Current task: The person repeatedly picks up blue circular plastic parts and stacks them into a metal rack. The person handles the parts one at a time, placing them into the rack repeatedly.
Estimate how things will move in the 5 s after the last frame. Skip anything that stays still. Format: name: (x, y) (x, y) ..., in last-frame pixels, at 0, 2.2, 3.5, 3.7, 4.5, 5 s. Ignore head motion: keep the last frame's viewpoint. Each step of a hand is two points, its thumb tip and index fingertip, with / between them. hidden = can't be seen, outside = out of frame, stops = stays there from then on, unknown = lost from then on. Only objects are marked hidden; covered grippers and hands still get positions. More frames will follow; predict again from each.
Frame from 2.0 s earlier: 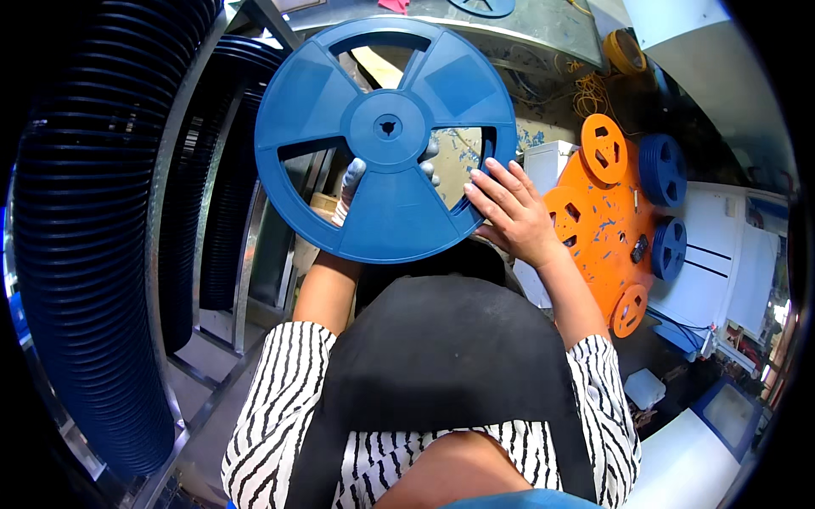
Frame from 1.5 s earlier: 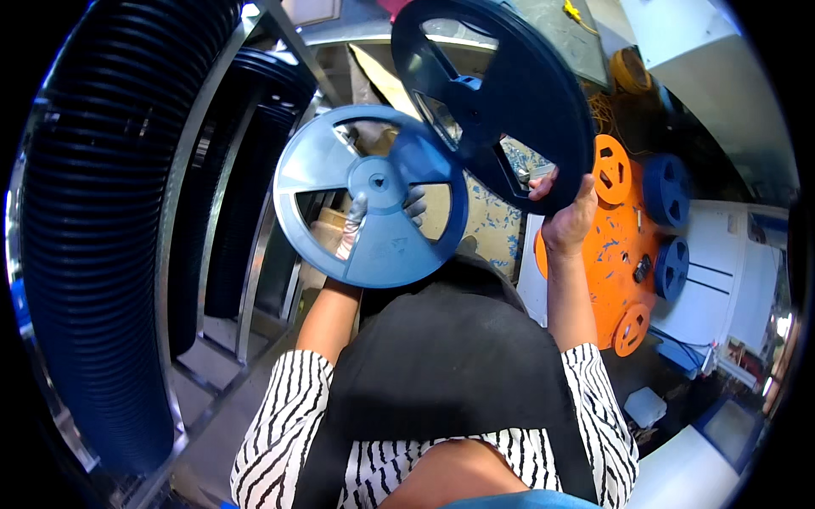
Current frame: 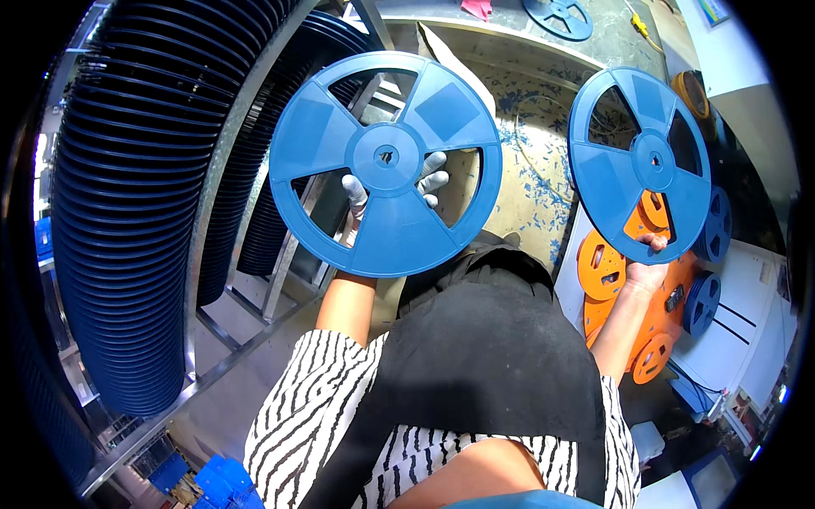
blue plastic reel: (642, 164) (524, 140) (333, 102) (323, 94) (321, 76) (320, 75)
blue plastic reel: (386, 163) (522, 145) (330, 113) (320, 104) (317, 87) (316, 86)
left hand: (343, 175)/(415, 138) (364, 157)/(364, 126) (353, 111)/(356, 107) (340, 100)/(346, 98) (329, 70)/(335, 69) (321, 67)/(332, 66)
right hand: (670, 239)/(664, 241) (628, 186)/(609, 181) (496, 203)/(487, 194) (481, 184)/(475, 177) (456, 160)/(450, 156) (435, 149)/(430, 146)

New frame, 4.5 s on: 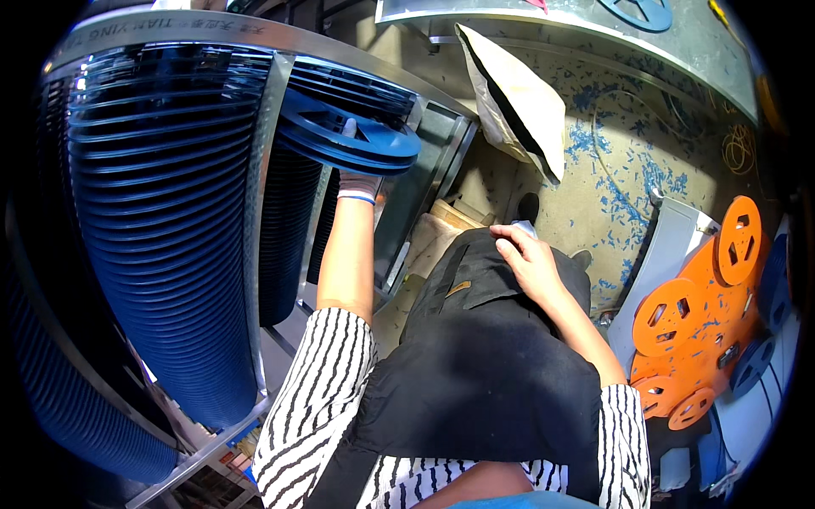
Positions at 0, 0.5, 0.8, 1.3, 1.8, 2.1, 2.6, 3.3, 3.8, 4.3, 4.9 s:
blue plastic reel: (346, 127) (346, 126) (346, 123) (348, 106) (344, 106) (354, 99) (350, 104) (399, 185) (409, 211) (436, 196) (400, 226)
blue plastic reel: (345, 141) (344, 139) (344, 135) (346, 115) (342, 115) (353, 109) (349, 114) (398, 197) (407, 223) (397, 242) (400, 234)
left hand: (353, 123)/(363, 111) (343, 119)/(360, 107) (332, 107)/(355, 95) (343, 88)/(364, 78) (348, 88)/(365, 73) (386, 97)/(370, 76) (383, 98)/(366, 78) (395, 193)/(431, 179) (398, 243)/(442, 215) (396, 249)/(430, 228) (440, 240)/(464, 229)
right hand: (499, 243)/(496, 230) (476, 232)/(473, 220) (433, 218)/(431, 205) (453, 230)/(453, 219) (464, 229)/(464, 218) (475, 228)/(475, 218) (484, 230)/(484, 221) (499, 183)/(503, 175) (502, 208)/(506, 206) (526, 200)/(520, 202) (417, 334)/(417, 312)

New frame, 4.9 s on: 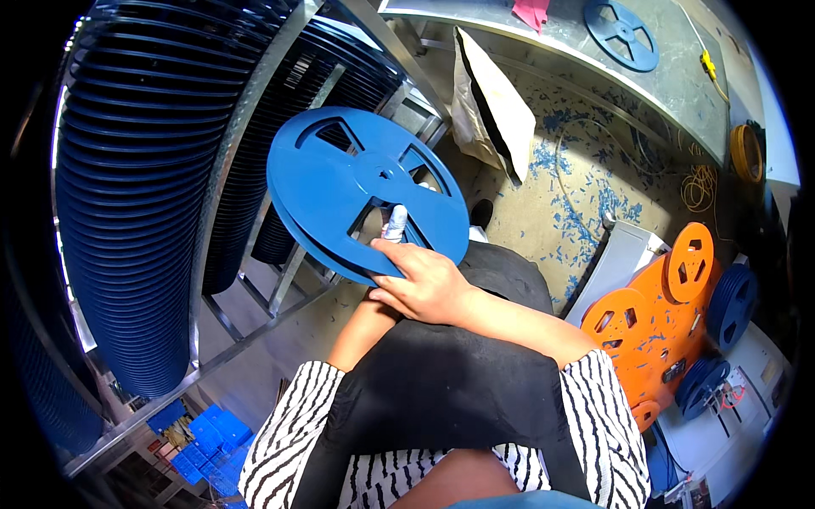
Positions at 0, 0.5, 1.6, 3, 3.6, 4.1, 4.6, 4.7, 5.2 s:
blue plastic reel: (371, 188) (362, 167) (340, 90) (331, 96) (325, 88) (337, 58) stops
blue plastic reel: (364, 202) (357, 179) (327, 112) (323, 214) (334, 229) (331, 217) (333, 209) stops
left hand: (404, 214)/(429, 206) (381, 183)/(397, 173) (331, 90)/(367, 86) (331, 212)/(353, 203) (342, 234)/(366, 227) (340, 228)/(364, 220) (342, 220)/(364, 210) (341, 220)/(364, 210) (342, 214)/(370, 207)
right hand: (376, 296)/(380, 271) (415, 260)/(405, 217) (348, 184)/(348, 132) (333, 121)/(333, 113) (325, 101)/(324, 89) (349, 82)/(341, 60) (375, 93)/(347, 69) (373, 89)/(339, 68) (371, 129)/(366, 95)

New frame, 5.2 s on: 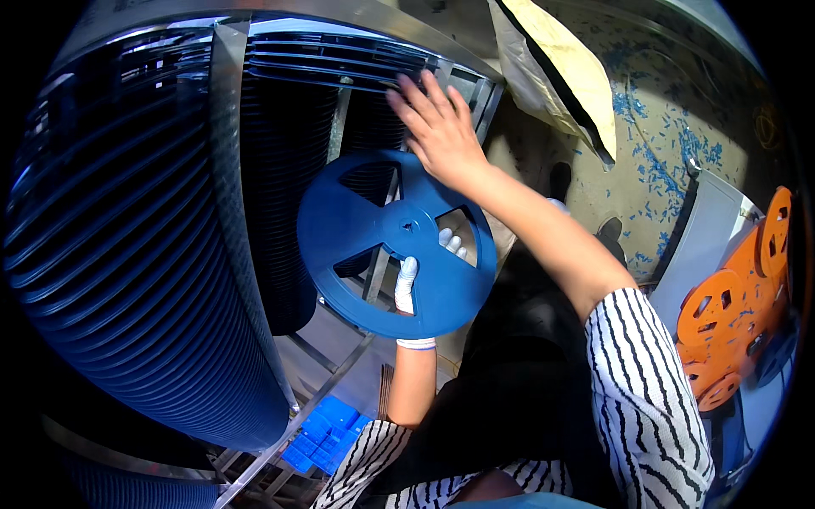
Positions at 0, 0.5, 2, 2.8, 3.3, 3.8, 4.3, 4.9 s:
blue plastic reel: (337, 71) (337, 71) (349, 76) (350, 73) (350, 81) (459, 260) (486, 161) (493, 108)
blue plastic reel: (397, 242) (450, 233) (584, 186) (583, 184) (593, 186) (637, 180) (666, 203) (679, 191)
left hand: (410, 257)/(441, 232) (465, 255)/(492, 233) (265, 70)/(281, 53) (280, 64)/(273, 81) (323, 76)/(321, 69) (435, 214)/(447, 208) (474, 154)/(481, 146) (480, 92)/(484, 93)
right hand: (415, 136)/(394, 98) (538, 214)/(522, 214) (654, 229)/(642, 217) (653, 227)/(641, 216) (664, 229)/(654, 217) (706, 228)/(696, 214) (722, 238)/(715, 230) (731, 233)/(728, 223)

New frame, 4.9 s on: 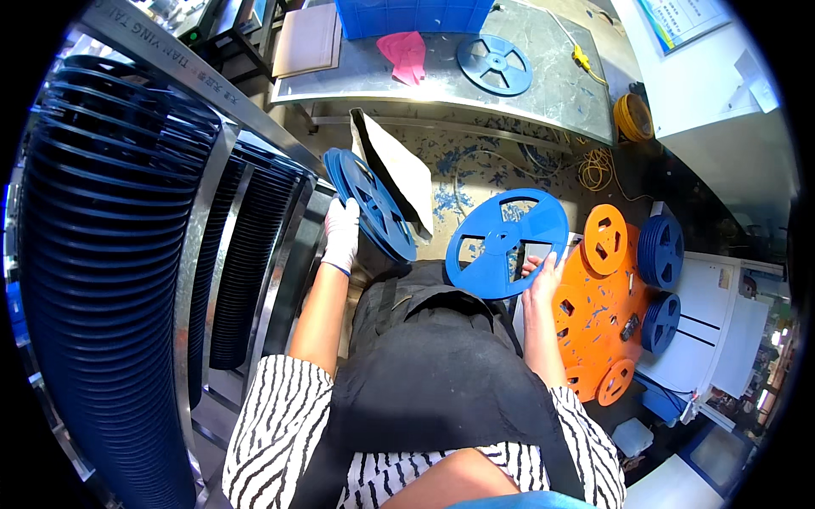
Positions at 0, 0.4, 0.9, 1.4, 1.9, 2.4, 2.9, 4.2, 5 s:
blue plastic reel: (371, 205) (374, 177) (355, 205) (368, 219) (389, 257) (311, 286) (269, 226) (277, 210) (288, 186)
blue plastic reel: (507, 243) (512, 220) (500, 167) (388, 209) (406, 228) (380, 270) (445, 262) (433, 265) (419, 272)
left hand: (353, 197)/(353, 198) (360, 171)/(362, 175) (348, 230)/(346, 226) (402, 254)/(393, 249) (377, 293)/(361, 280) (338, 285)/(343, 269) (260, 221)/(280, 213) (240, 210)/(261, 202) (233, 157)/(248, 148)
right hand: (555, 252)/(552, 248) (561, 224)/(556, 223) (552, 168)/(544, 171) (417, 245)/(415, 228) (450, 221)/(441, 222) (428, 277)/(416, 267) (467, 278)/(461, 274) (453, 281)/(446, 277) (438, 290)/(433, 286)

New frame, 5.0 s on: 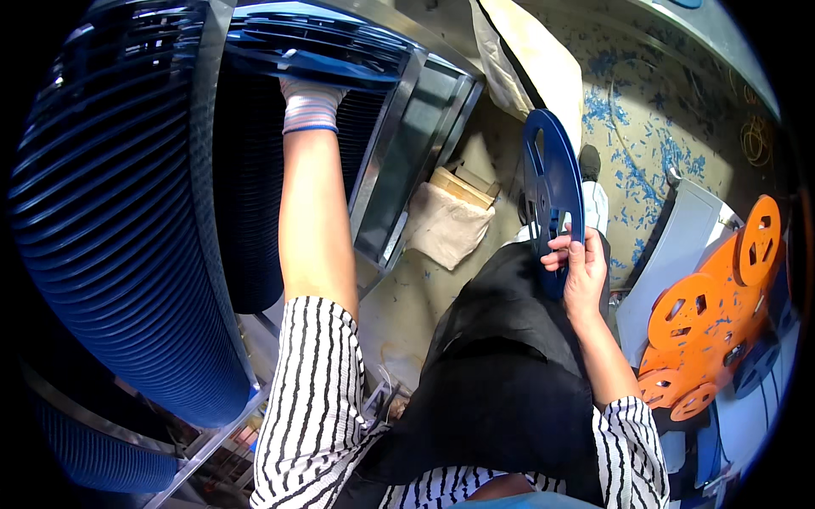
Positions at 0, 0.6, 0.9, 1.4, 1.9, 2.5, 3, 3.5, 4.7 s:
blue plastic reel: (312, 62) (315, 40) (320, 40) (320, 40) hidden hidden hidden hidden hidden
blue plastic reel: (554, 201) (568, 201) (564, 200) (518, 175) (458, 197) (405, 197) (347, 137) (324, 93) hidden
left hand: (286, 37)/(313, 23) (309, 32)/(334, 11) (322, 74)/(337, 65) (411, 234)/(384, 204) (469, 230)/(446, 188) (392, 225)/(438, 185) (362, 137)/(390, 120) (325, 86)/(349, 76) (371, 92)/(356, 93)
right hand: (573, 237)/(568, 226) (585, 237)/(580, 226) (601, 243)/(585, 229) (646, 208)/(611, 196) (556, 294)/(511, 216) (610, 229)/(584, 206) (606, 215)/(583, 201) (591, 225)/(568, 213) (572, 221)/(553, 214)

